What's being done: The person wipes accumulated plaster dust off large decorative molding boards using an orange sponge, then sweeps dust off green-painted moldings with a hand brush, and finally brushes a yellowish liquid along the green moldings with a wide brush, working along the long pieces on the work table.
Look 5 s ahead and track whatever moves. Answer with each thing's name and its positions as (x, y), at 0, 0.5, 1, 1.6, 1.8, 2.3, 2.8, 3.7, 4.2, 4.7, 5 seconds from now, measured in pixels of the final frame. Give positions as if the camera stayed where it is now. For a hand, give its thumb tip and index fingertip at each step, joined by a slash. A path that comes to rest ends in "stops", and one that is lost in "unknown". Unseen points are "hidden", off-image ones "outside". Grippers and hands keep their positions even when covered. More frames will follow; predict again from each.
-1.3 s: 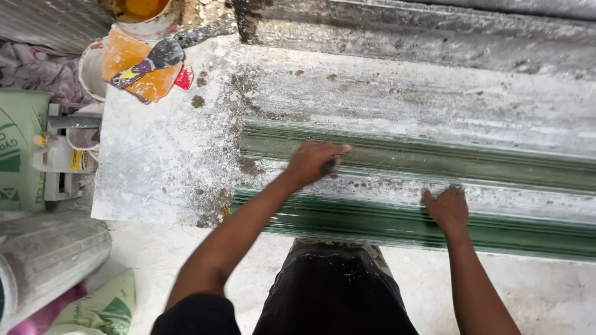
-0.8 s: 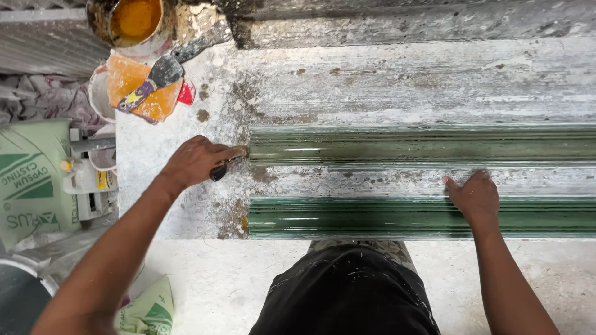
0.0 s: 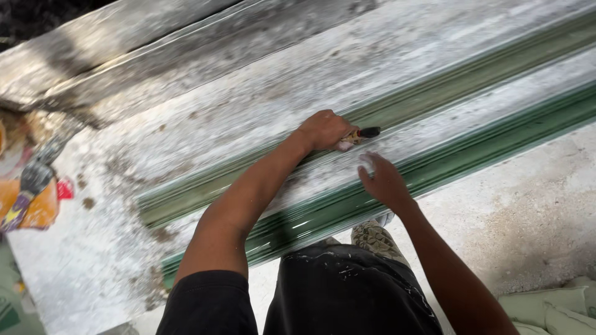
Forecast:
black-handled paint brush: (359, 136) (470, 82) (581, 39) outside outside outside outside outside (415, 51) (303, 114) (243, 146)
left hand: (346, 148)/(353, 133) (462, 97)/(465, 79) (570, 54)/(575, 37) outside outside outside outside (544, 11)/outside (416, 66)/(407, 53) (309, 126)/(295, 109) (244, 157)/(232, 139)
right hand: (362, 168)/(365, 155) (503, 135)/(497, 126) outside outside outside outside outside (560, 36)/(549, 38) (460, 73)/(450, 73) (361, 99)/(353, 97) (325, 111)/(321, 107)

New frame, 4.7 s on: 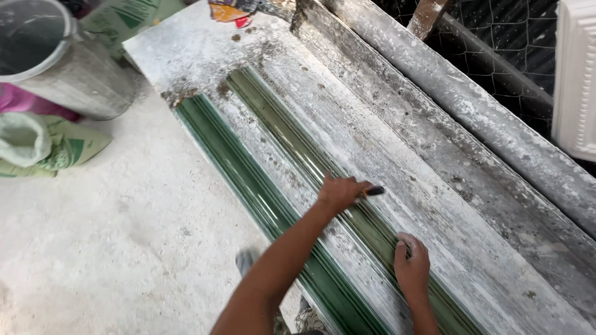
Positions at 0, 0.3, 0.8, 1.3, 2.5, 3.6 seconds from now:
black-handled paint brush: (368, 193) (323, 151) (263, 94) (273, 103) outside outside
left hand: (359, 202)/(370, 184) (314, 154)/(327, 141) (253, 102)/(270, 87) (274, 112)/(279, 105) outside outside
right hand: (402, 243)/(400, 236) (378, 211)/(380, 208) (333, 187)/(337, 183) (351, 246)/(352, 241) outside outside

